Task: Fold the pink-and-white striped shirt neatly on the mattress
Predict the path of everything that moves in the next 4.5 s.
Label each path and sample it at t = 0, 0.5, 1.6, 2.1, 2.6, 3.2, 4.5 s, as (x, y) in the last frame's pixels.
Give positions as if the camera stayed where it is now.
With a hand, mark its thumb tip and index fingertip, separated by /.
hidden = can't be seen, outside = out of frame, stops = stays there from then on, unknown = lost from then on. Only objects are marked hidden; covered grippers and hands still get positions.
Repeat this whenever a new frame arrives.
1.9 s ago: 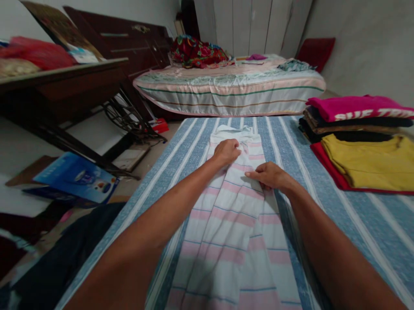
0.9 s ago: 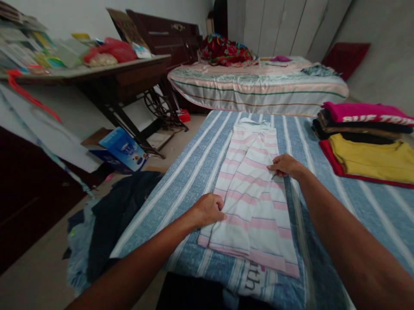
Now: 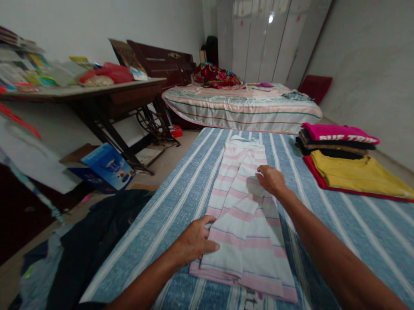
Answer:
pink-and-white striped shirt: (245, 214) (244, 212) (244, 208) (246, 206) (247, 210) (246, 210) (244, 205)
left hand: (217, 247)/(216, 221) (213, 256)/(217, 221) (231, 203)/(226, 196) (231, 206)/(229, 195) (224, 225)/(221, 219) (216, 244)/(220, 217) (247, 239)/(241, 217)
right hand: (258, 175)/(257, 172) (242, 180)/(244, 171) (241, 270)/(238, 271) (238, 281)/(234, 279) (239, 278)/(235, 278) (238, 284)/(235, 282) (244, 195)/(251, 181)

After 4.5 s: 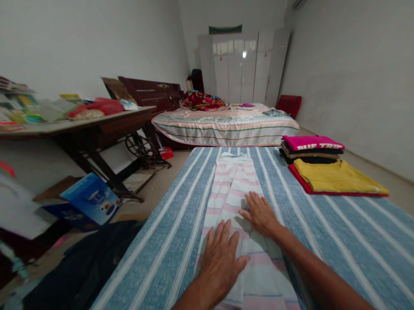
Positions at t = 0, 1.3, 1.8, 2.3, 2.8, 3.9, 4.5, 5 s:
pink-and-white striped shirt: (241, 231) (241, 231) (241, 231) (241, 231) (242, 221) (241, 221) (240, 226) (239, 211)
left hand: (248, 258)/(240, 235) (250, 248)/(240, 221) (250, 243)/(241, 218) (241, 246)/(238, 236) outside/(229, 301) (222, 300)/(233, 292) (214, 295)/(228, 285) (208, 253)/(218, 256)
right hand: (240, 211)/(245, 196) (225, 180)/(234, 174) (226, 185)/(231, 178) (267, 295)/(254, 269) outside/(263, 309) (280, 303)/(261, 292) (282, 298)/(265, 287) (300, 246)/(278, 241)

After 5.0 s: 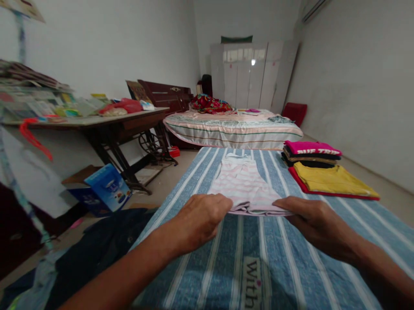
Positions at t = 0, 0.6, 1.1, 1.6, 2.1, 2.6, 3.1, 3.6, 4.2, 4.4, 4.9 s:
pink-and-white striped shirt: (242, 187) (244, 200) (239, 190) (239, 189) (240, 193) stops
left hand: (217, 217)/(224, 220) (218, 211)/(223, 219) (225, 175)/(226, 177) (226, 175)/(226, 175) (224, 174)/(223, 170) (237, 186)/(233, 178) (239, 190)/(236, 182) (238, 199)/(236, 188) (237, 203)/(236, 192) (228, 199)/(227, 191) (215, 215)/(224, 208)
right hand: (286, 214)/(270, 212) (274, 218)/(280, 226) (250, 176)/(251, 179) (250, 174)/(250, 176) (252, 174)/(252, 176) (243, 183)/(244, 177) (242, 195)/(241, 184) (242, 230)/(237, 207) (253, 222)/(238, 211) (259, 224)/(241, 211) (257, 217)/(241, 209)

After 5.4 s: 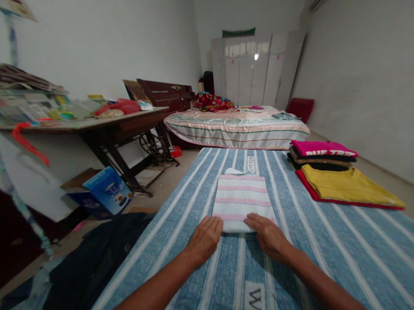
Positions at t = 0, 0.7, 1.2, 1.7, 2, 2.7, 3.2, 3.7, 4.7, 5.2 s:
pink-and-white striped shirt: (242, 202) (244, 221) (242, 223) (241, 193) (242, 194) (239, 190) (241, 185) (242, 278) (234, 251) (247, 245)
left hand: (216, 232)/(224, 224) (210, 257)/(223, 253) (264, 219)/(270, 218) (223, 176)/(236, 189) (226, 190)/(228, 190) (226, 202)/(230, 191) (234, 197)/(237, 188) (233, 239)/(232, 233) (217, 221)/(215, 213) (203, 206)/(198, 203)
right hand: (262, 234)/(244, 221) (270, 254)/(253, 242) (271, 259)/(254, 247) (252, 185)/(249, 187) (252, 185)/(252, 186) (250, 201)/(245, 193) (252, 193)/(240, 187) (264, 240)/(252, 238) (221, 231)/(224, 223) (237, 210)/(235, 206)

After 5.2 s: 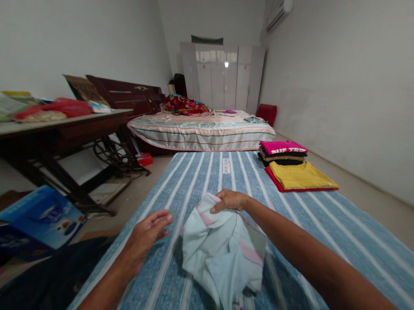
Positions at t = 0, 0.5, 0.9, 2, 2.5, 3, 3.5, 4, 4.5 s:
pink-and-white striped shirt: (223, 248) (246, 229) (255, 231) (229, 250) (231, 254) (231, 253) (232, 254) (231, 252) (224, 253)
right hand: (213, 215)/(211, 211) (250, 200)/(249, 196) (266, 203)/(264, 199) (266, 267)/(272, 274) (269, 244)/(273, 248) (219, 221)/(221, 215) (216, 218)/(209, 213) (195, 241)/(190, 226) (215, 226)/(208, 219)

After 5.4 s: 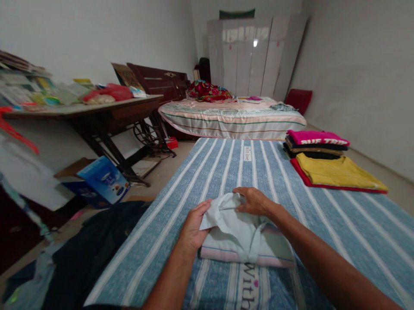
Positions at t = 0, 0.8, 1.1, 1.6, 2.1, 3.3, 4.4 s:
left hand: (214, 206)/(214, 201) (213, 212)/(212, 206) (216, 216)/(217, 212) (227, 208)/(227, 205) (221, 199)/(219, 206) (221, 211)/(223, 203) (219, 202)/(222, 193)
right hand: (238, 210)/(233, 192) (239, 202)/(244, 204) (238, 198)/(243, 203) (236, 195)/(244, 200) (240, 205)/(239, 200) (232, 202)/(229, 203) (226, 203)/(226, 200)

